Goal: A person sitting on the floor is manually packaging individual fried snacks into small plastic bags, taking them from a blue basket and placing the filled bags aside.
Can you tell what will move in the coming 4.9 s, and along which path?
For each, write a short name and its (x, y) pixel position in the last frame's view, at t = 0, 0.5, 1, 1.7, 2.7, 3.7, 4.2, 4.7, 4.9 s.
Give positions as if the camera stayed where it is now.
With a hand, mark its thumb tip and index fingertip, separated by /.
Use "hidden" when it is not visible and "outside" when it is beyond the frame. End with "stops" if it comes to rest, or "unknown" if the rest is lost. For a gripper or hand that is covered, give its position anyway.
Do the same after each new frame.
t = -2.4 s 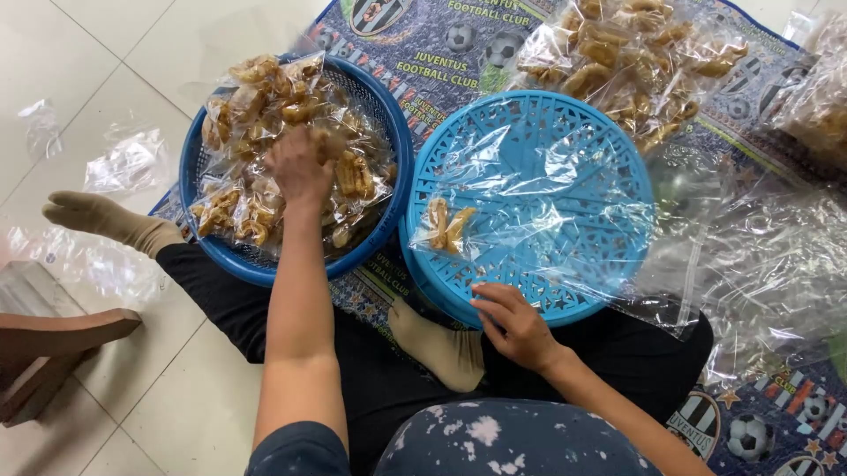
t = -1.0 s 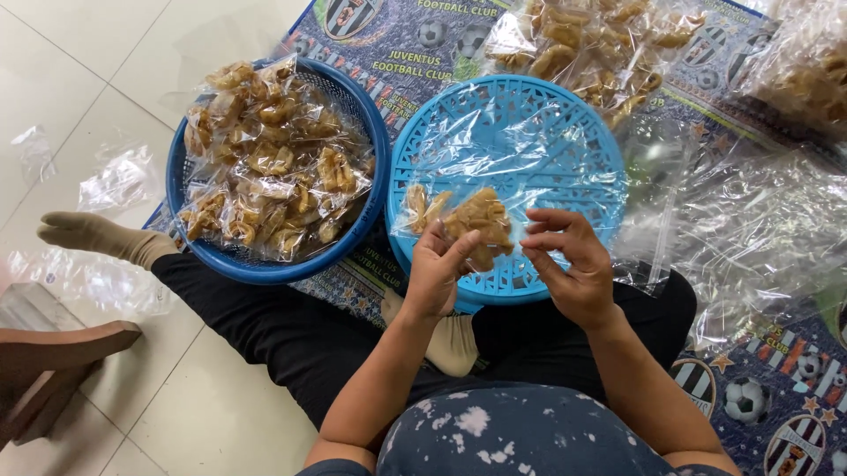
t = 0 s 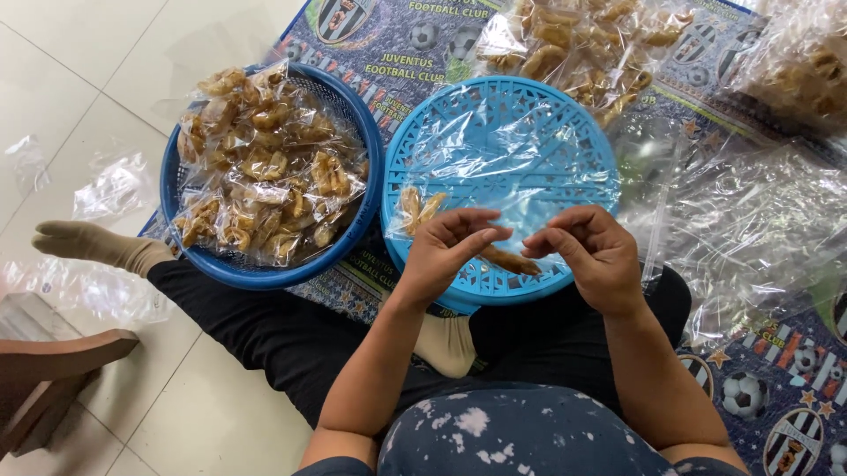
small packet of golden fried snacks: (506, 255) (508, 267) (506, 291) (504, 275) (506, 250) (491, 252) (492, 222) (531, 227) (576, 227)
left hand: (496, 233)/(500, 209) (498, 243)/(508, 224) (475, 249)/(490, 248) (499, 255)/(491, 242) (506, 272)/(502, 218) (463, 248)/(490, 216) (484, 233)/(487, 217) (530, 268)/(541, 251) (547, 292)/(543, 262)
right hand: (553, 232)/(552, 223) (545, 239)/(539, 228) (549, 246)/(537, 243) (541, 244)/(541, 223) (533, 244)/(539, 228) (531, 252)/(520, 258) (525, 245)/(509, 225) (540, 245)/(537, 231) (591, 238)/(597, 223)

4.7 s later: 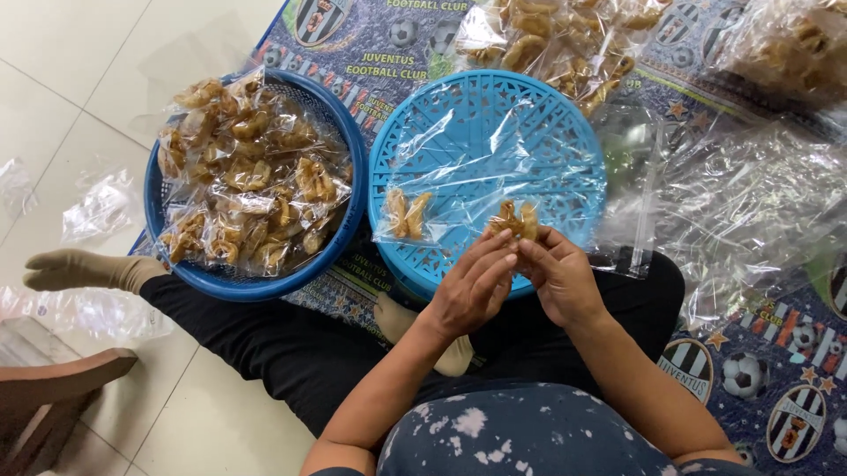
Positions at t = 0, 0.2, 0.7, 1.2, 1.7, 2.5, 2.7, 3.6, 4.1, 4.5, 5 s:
large clear plastic bag: (519, 188) (519, 188) (511, 184) (490, 205) (485, 215) (521, 226) (521, 225) (512, 233) (515, 234) (514, 216) (515, 189)
small packet of pale fried snacks: (406, 216) (406, 216) (406, 216) (374, 230) (373, 230) (426, 204) (427, 206) (416, 225) stops
small packet of golden fried snacks: (513, 225) (559, 222) (624, 189) (622, 212) (585, 212) (482, 182) (488, 172) (446, 176) (446, 175) (430, 173) (414, 162)
left hand: (514, 266)/(522, 250) (532, 290)/(524, 261) (529, 264)/(538, 250) (531, 279)/(537, 276) (521, 294)/(532, 299) (563, 334)/(570, 327) (558, 329)/(566, 324) (558, 344)/(565, 328) (466, 232)/(458, 198) (472, 228)/(445, 196) (469, 215)/(429, 180)
right hand: (525, 241)/(522, 227) (575, 232)/(580, 216) (633, 194)/(640, 181) (634, 215)/(634, 203) (598, 214)/(596, 202) (490, 186)/(495, 189) (490, 176)/(489, 177) (459, 177)/(456, 188) (469, 187)/(473, 180) (584, 185)/(540, 202) (613, 199)/(637, 164)

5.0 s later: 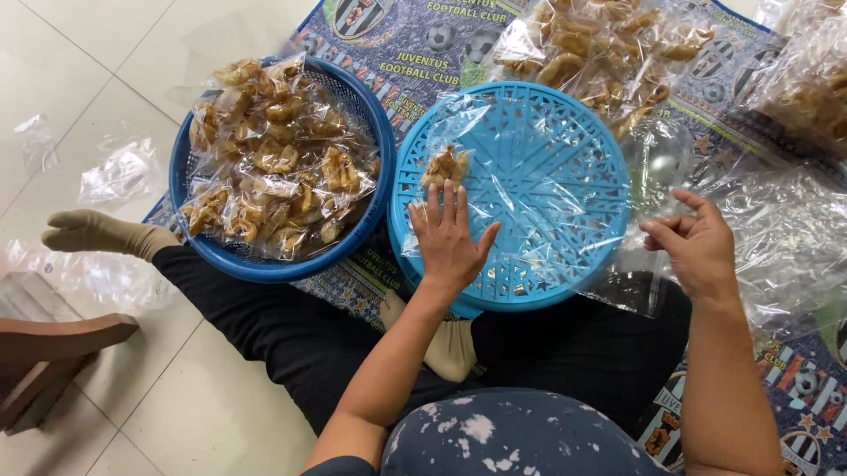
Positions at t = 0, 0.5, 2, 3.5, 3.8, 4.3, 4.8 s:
small packet of curled brown snacks: hidden hidden hidden (297, 233) (341, 229) (465, 260) (483, 280)
left hand: (498, 225)/(461, 186) (421, 198)/(393, 172) (354, 201)/(343, 175) (292, 229)/(277, 229) (328, 230)/(310, 215) (467, 262)/(460, 237) (466, 249)/(472, 235)
right hand: (645, 226)/(672, 194) (534, 246)/(556, 211) (475, 270)/(469, 260) (478, 280)/(469, 275) (470, 289)/(461, 275) (475, 271)/(480, 243) (507, 248)/(504, 239)

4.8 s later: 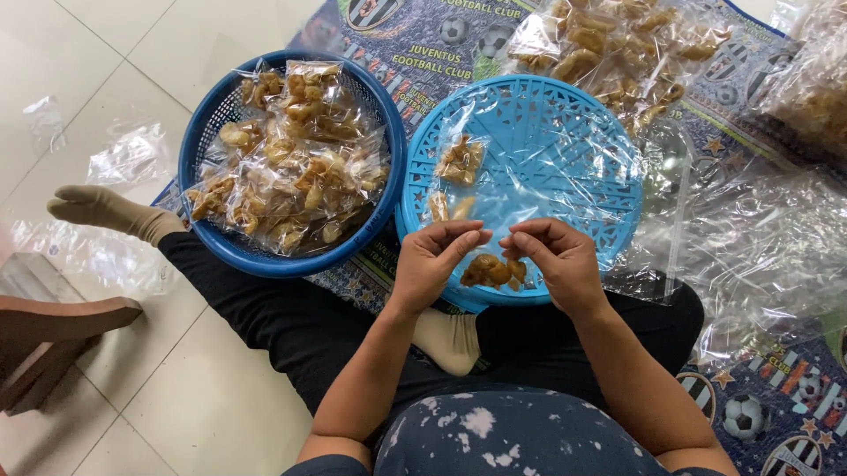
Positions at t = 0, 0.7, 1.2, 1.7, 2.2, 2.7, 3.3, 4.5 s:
small packet of curled brown snacks: (494, 267) (502, 285) (502, 286) (505, 273) (501, 270) (504, 265) (493, 259) (507, 271)
left hand: (477, 234)/(484, 221) (473, 249)/(479, 234) (446, 241)/(466, 245) (490, 254)/(476, 232) (493, 256)/(494, 226) (488, 258)/(488, 217) (485, 255)/(493, 235) (494, 243)/(496, 246)
right hand: (518, 236)/(515, 227) (535, 248)/(525, 234) (550, 251)/(524, 239) (525, 255)/(535, 200) (517, 248)/(518, 233) (525, 252)/(524, 238) (532, 258)/(518, 257) (528, 284)/(531, 268)

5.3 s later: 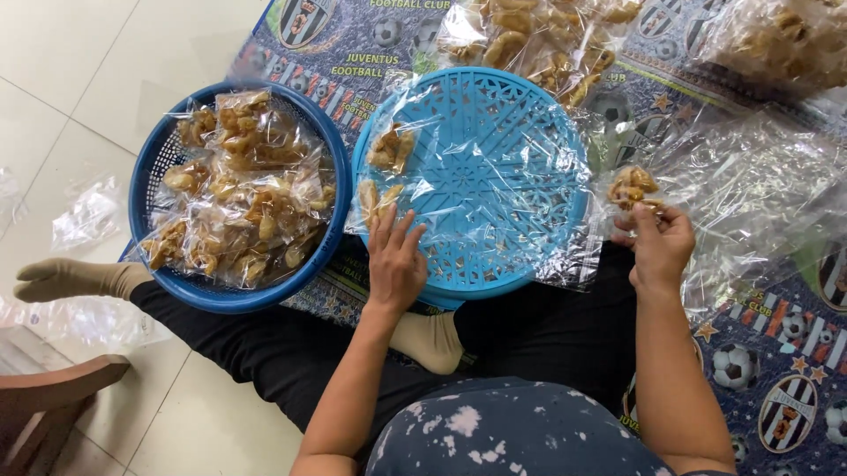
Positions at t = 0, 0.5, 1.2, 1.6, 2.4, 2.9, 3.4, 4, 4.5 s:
large clear plastic bag: (483, 182) (466, 197) (466, 216) (482, 228) (493, 239) (493, 233) (497, 189) (491, 179) (499, 178)
small packet of pale fried snacks: (379, 202) (362, 203) (371, 217) (376, 226) (381, 241) stops
small packet of golden fried snacks: (390, 149) (387, 149) (405, 168) (415, 176) (420, 172) (420, 172) (400, 166) (393, 176) (393, 176)
small packet of curled brown snacks: (633, 189) (574, 221) (507, 189) (471, 141) (451, 127) (442, 125) (399, 123) stops
left hand: (410, 248)/(423, 227) (554, 275)/(520, 236) (572, 292)/(566, 291) (586, 312)/(577, 313) (543, 253)/(535, 241) (455, 206)/(439, 180) (442, 194)/(411, 170) (432, 236)/(398, 200) (438, 248)/(425, 221)
right hand: (640, 206)/(652, 207) (596, 226)/(605, 229) (534, 192)/(527, 204) (487, 152)/(492, 157) (477, 150)/(485, 137) (478, 164)/(471, 139) (625, 143)/(551, 159) (603, 175)/(614, 151) (556, 195)/(561, 176)

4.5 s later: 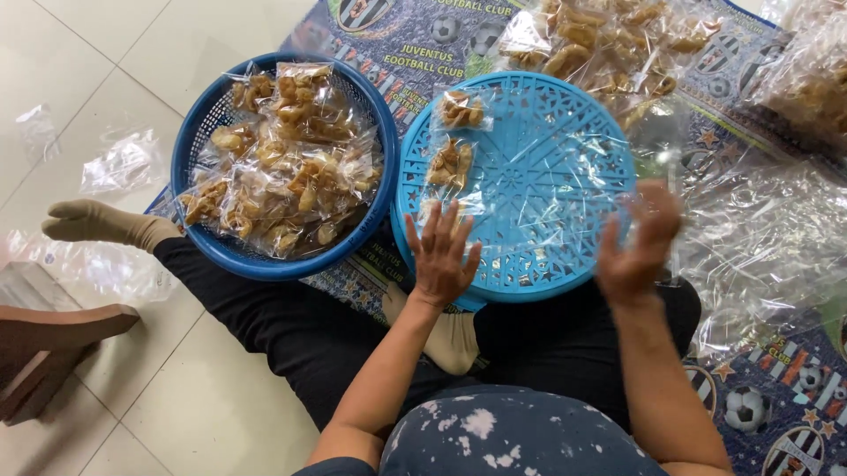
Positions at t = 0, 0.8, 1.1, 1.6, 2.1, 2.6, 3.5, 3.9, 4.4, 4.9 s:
small packet of yellow fried snacks: (352, 175) (350, 178) (427, 200) (508, 237) (512, 241) (519, 257) (503, 264) (506, 273) (510, 268) (516, 248)
left hand: (482, 243)/(475, 214) (317, 169)/(318, 169) (371, 173)/(375, 176) (472, 207)/(471, 203) (511, 255)/(498, 215) (518, 270)/(505, 235) (503, 266)/(502, 249) (508, 268)/(500, 250) (511, 262)/(503, 240) (521, 270)/(509, 244)
right hand: (614, 207)/(624, 188) (502, 256)/(495, 249) (506, 255)/(505, 242) (513, 242)/(522, 225) (524, 243)/(530, 221) (529, 258)/(529, 239) (508, 277)/(515, 256) (512, 267)/(514, 246) (516, 270)/(525, 253) (523, 265)/(527, 254)

